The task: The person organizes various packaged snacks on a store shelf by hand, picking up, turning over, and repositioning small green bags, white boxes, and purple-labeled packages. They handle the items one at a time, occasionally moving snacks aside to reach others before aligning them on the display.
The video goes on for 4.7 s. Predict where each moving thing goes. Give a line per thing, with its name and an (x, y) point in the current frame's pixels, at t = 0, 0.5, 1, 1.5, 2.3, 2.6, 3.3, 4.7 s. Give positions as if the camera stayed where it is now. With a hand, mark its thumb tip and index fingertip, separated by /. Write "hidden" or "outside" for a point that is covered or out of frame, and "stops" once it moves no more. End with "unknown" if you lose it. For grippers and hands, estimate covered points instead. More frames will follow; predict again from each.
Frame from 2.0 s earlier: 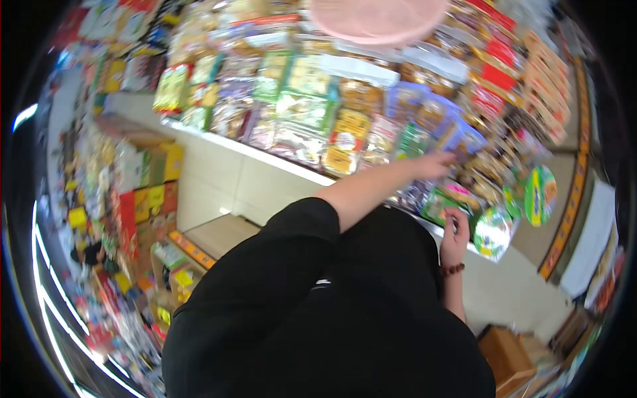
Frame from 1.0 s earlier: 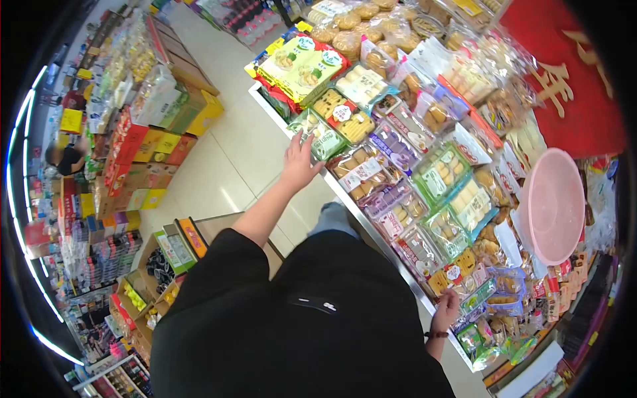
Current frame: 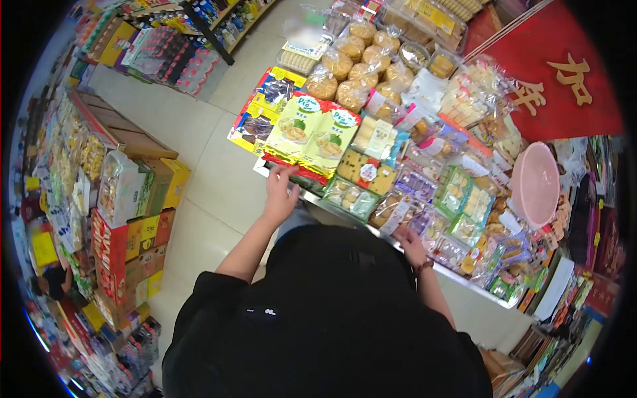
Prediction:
left hand: (295, 187)/(295, 169) (269, 151)/(268, 143) (270, 149)/(274, 141) (271, 148)/(275, 140) (278, 148)/(283, 128) (321, 180)/(335, 177) (365, 229)/(378, 215) (373, 222)/(383, 211)
right hand: (399, 237)/(399, 229) (357, 216)/(376, 206) (365, 217)/(371, 218) (365, 217)/(370, 219) (378, 235)/(380, 233) (403, 253)/(405, 250) (422, 245)/(421, 232) (471, 244)/(470, 244)

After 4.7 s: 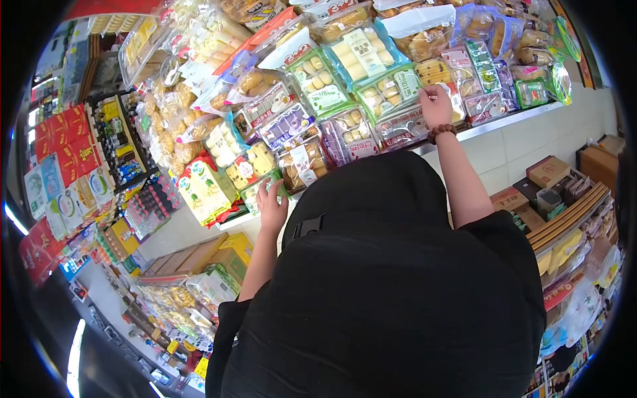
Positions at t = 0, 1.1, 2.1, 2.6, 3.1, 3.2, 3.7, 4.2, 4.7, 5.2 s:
left hand: (284, 197)/(282, 181) (383, 123)/(378, 112) (349, 135)/(351, 119) (301, 197)/(301, 176) (276, 212)/(263, 194) (272, 209)/(260, 193) (270, 205)/(255, 190) (276, 205)/(269, 192) (313, 179)/(310, 151) (315, 178)/(310, 149)
right hand: (419, 90)/(423, 90) (423, 123)/(428, 102) (424, 115)/(428, 89) (393, 132)/(388, 101) (320, 173)/(298, 152) (314, 179)/(291, 157) (318, 178)/(291, 150) (323, 176)/(303, 146) (364, 174)/(362, 153) (338, 159)/(351, 155)

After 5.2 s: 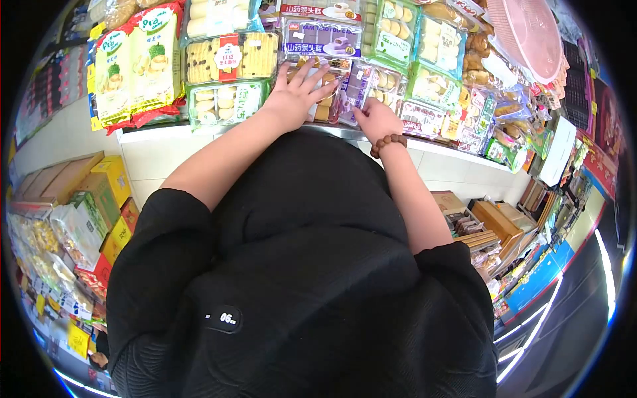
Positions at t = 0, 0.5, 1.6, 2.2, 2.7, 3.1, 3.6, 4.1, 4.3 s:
maroon and white cake pack: (472, 142) (472, 142) (472, 142) (472, 142) (472, 142) (470, 142) (476, 143) (486, 148) (482, 146)
left hand: (309, 116)/(335, 81) (310, 116)/(336, 80) (340, 109)/(350, 75) (340, 105)/(352, 74) (358, 101)/(372, 79) (452, 150)/(461, 146) (459, 144)/(471, 131) (463, 150)/(475, 145) (460, 158)/(469, 146)
right hand: (354, 110)/(366, 113) (359, 108)/(366, 106) (387, 125)/(396, 108) (435, 143)/(446, 138) (468, 148)/(480, 145) (478, 151)/(483, 145) (476, 150)/(479, 144) (482, 154)/(489, 143) (471, 158)/(480, 144)

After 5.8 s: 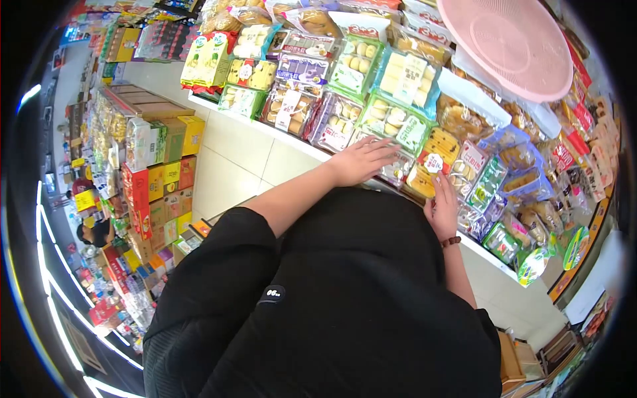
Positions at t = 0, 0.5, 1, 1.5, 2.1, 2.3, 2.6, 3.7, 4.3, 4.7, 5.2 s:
left hand: (377, 174)/(396, 158) (281, 137)/(292, 124) (238, 116)/(243, 96) (241, 115)/(241, 91) (242, 114)/(239, 87) (244, 114)/(241, 87) (242, 112)/(243, 88) (245, 108)/(246, 87) (258, 107)/(261, 84) (262, 115)/(273, 100) (304, 152)/(322, 141)
right hand: (431, 200)/(434, 179) (370, 137)/(370, 120) (298, 88)/(293, 66) (298, 79)/(294, 64) (314, 112)/(317, 95) (314, 127)/(325, 110) (314, 125)/(329, 104) (329, 115)/(341, 101) (327, 131)/(333, 107) (331, 150)/(337, 127) (383, 212)/(396, 197)

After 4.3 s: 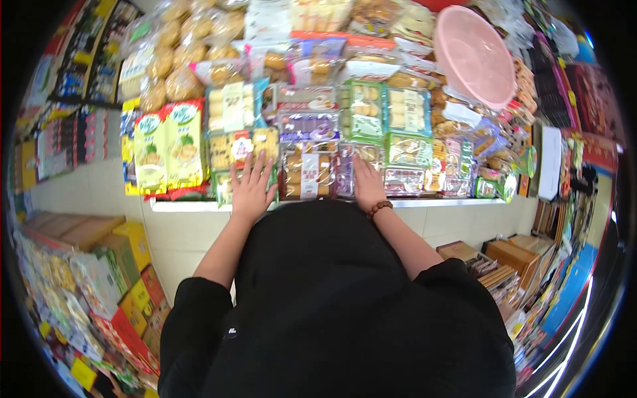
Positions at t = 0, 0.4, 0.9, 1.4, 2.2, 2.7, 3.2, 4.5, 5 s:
left hand: (274, 185)/(270, 159) (287, 193)/(299, 173) (345, 208)/(362, 191) (389, 211)/(402, 195) (410, 208)/(416, 192) (405, 208)/(406, 187) (403, 207)/(404, 187) (403, 207)/(400, 186) (407, 203)/(409, 189)
right hand: (358, 180)/(356, 156) (375, 195)/(376, 174) (423, 219)/(429, 203) (467, 215)/(472, 203) (483, 193)/(496, 189) (488, 196)/(498, 189) (478, 190)/(479, 179) (455, 171)/(464, 153) (463, 167)/(472, 160)

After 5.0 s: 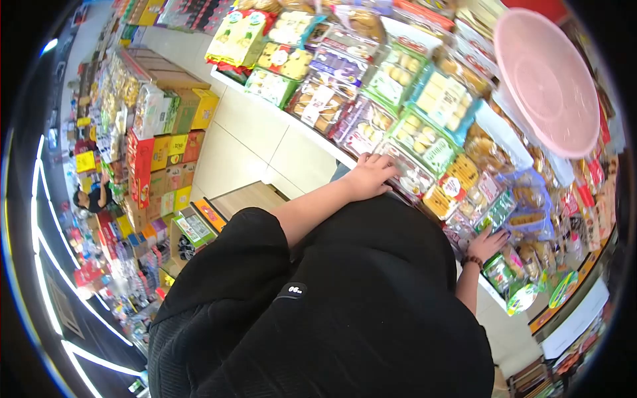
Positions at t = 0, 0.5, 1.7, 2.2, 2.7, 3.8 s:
small dark green snack pack: (231, 76) (231, 76) (229, 74) (227, 76) (233, 74) (463, 251)
left hand: (386, 190)/(397, 176) (263, 103)/(249, 88) (244, 81)/(235, 81) (230, 84)/(228, 85) (224, 103)/(222, 97) (356, 144)/(372, 137)
right hand: (490, 226)/(506, 228) (472, 211)/(492, 209) (414, 177)/(434, 166) (400, 158)/(420, 147) (269, 71)/(271, 68) (475, 258)/(475, 252)

